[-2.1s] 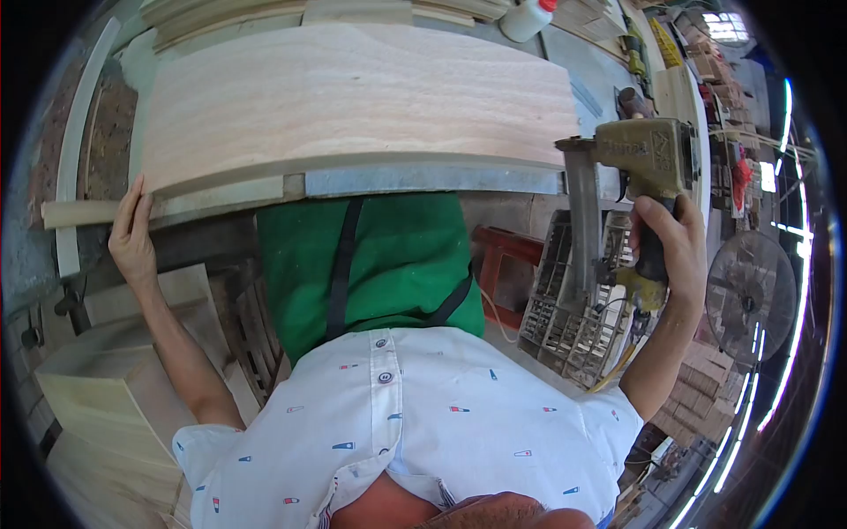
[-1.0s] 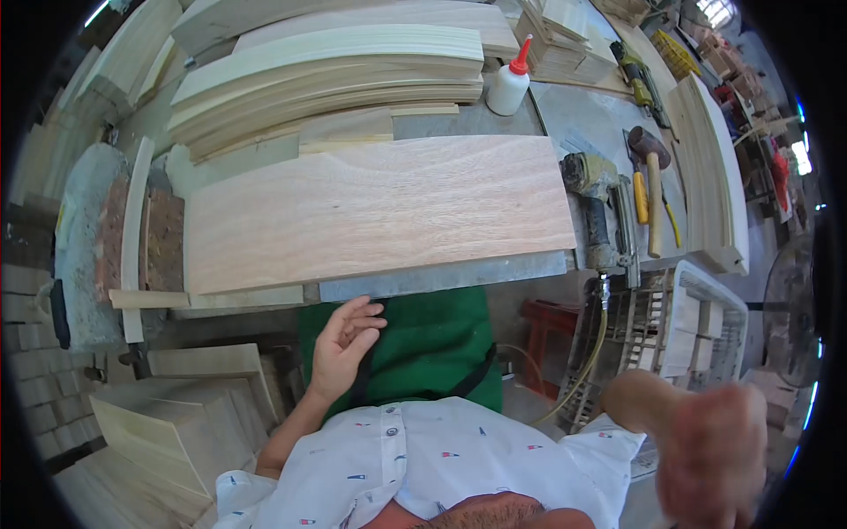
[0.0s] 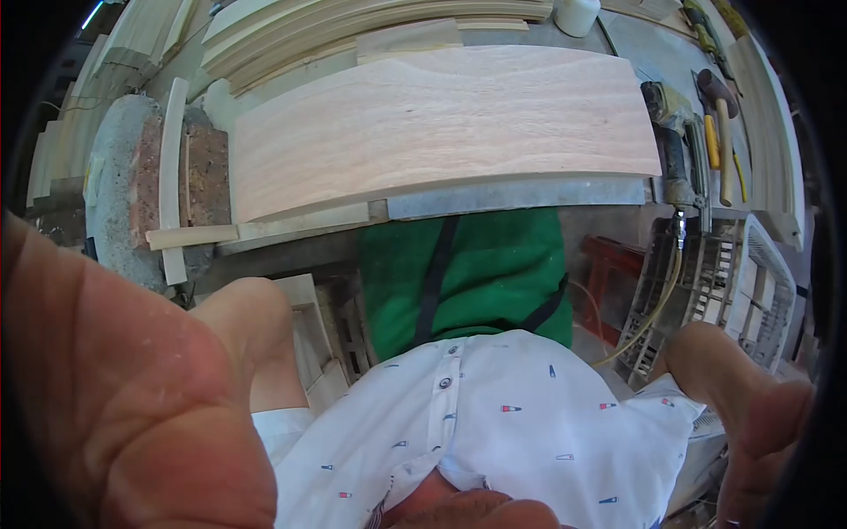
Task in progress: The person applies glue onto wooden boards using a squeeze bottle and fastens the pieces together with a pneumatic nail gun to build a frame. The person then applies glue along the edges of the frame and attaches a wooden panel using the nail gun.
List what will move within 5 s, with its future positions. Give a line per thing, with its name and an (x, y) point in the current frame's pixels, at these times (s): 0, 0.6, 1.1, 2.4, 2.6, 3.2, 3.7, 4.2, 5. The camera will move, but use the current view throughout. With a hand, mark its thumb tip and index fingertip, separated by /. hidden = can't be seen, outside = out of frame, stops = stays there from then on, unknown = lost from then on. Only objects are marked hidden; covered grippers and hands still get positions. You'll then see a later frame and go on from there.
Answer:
olive-green pneumatic nail gun: (675, 138) (675, 138) (675, 138) (675, 138) (675, 138) (675, 138) (675, 138) (675, 138) (673, 120)
wooden frame with plywood panel: (443, 126) (443, 126) (417, 135) (460, 133) (451, 128) (434, 137) (451, 134) stops

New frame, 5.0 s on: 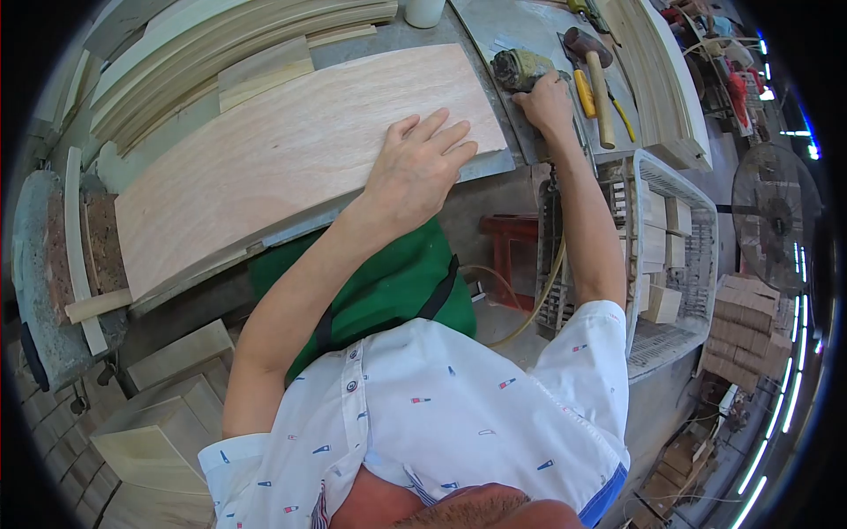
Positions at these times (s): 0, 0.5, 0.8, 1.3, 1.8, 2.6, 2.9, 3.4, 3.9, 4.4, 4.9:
olive-green pneumatic nail gun: (535, 82) (608, 128) (588, 158) (575, 159) (585, 120) (551, 94) (572, 103) (507, 187) (522, 160) (182, 224) (137, 284)
wooden frame with plywood panel: (304, 156) (289, 166) (289, 166) (289, 164) (290, 161) (291, 160) (277, 163) (224, 197) (227, 178) (209, 193) (205, 227)
right hand: (515, 93)/(551, 79) (604, 123)/(611, 132) (586, 170)/(595, 175) (570, 172)/(582, 176) (584, 131)/(587, 136) (549, 102)/(558, 111) (579, 120)/(584, 124) (514, 207)/(521, 188) (519, 166)/(530, 161) (185, 255)/(214, 226) (140, 304)/(154, 279)

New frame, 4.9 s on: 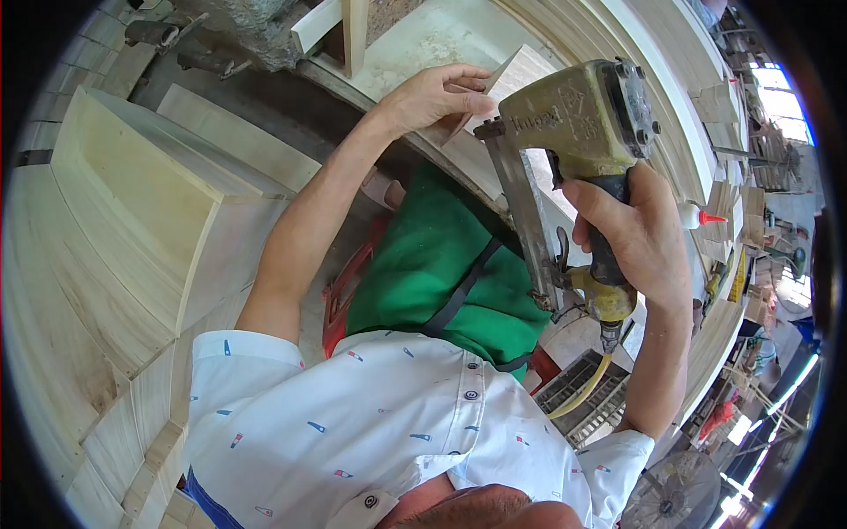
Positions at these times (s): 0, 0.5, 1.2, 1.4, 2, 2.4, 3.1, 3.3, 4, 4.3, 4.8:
olive-green pneumatic nail gun: (576, 165) (573, 161) (633, 241) (635, 244) (671, 326) (667, 322) (677, 339) (687, 358) (680, 356) (679, 356) (694, 372)
wooden frame with plywood panel: (545, 172) (551, 181) (561, 157) (558, 157) (571, 177) (569, 178) (566, 179) (567, 188) (564, 186) (564, 187) (567, 198)
left hand: (491, 104)/(489, 81) (493, 107)/(490, 80) (493, 105)/(486, 77) (493, 105)/(488, 77) (489, 99)/(485, 74) (490, 99)/(485, 76) (485, 98)/(478, 73) (484, 95)/(477, 72) (475, 91)/(466, 69) stops
right hand: (574, 187)/(578, 187) (570, 189)/(580, 187) (627, 264)/(628, 264) (629, 270)/(632, 269) (664, 341)/(663, 339) (659, 335)/(659, 339) (673, 349)/(669, 348) (682, 365)/(680, 366) (678, 362)/(674, 363) (676, 363)/(673, 364) (695, 378)/(690, 380)

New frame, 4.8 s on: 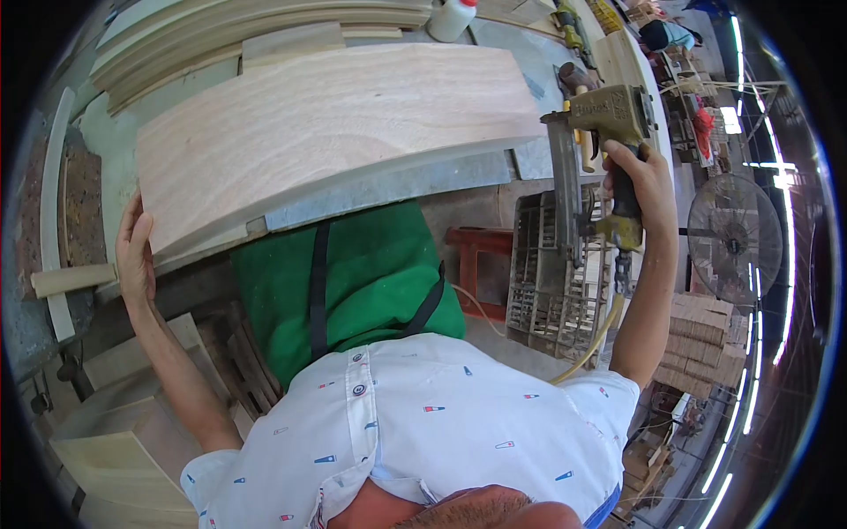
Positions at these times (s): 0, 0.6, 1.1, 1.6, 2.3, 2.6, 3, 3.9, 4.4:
olive-green pneumatic nail gun: (603, 143) (543, 92) (544, 112) (544, 112) (544, 112) (540, 97) (511, 44) (39, 267) (39, 262)
left hand: (145, 211)/(141, 189) (144, 214)/(140, 196) (150, 280)/(162, 276) (314, 258)/(300, 228) (146, 250)/(130, 236) (154, 239)/(139, 223) stops
right hand: (612, 148)/(610, 154) (544, 106)/(555, 99) (540, 55)/(541, 46) (390, 44)/(387, 25) (534, 105)/(543, 97) (533, 108)/(544, 105) (543, 52)/(550, 64) (114, 164)/(135, 142) (121, 146)/(145, 120)

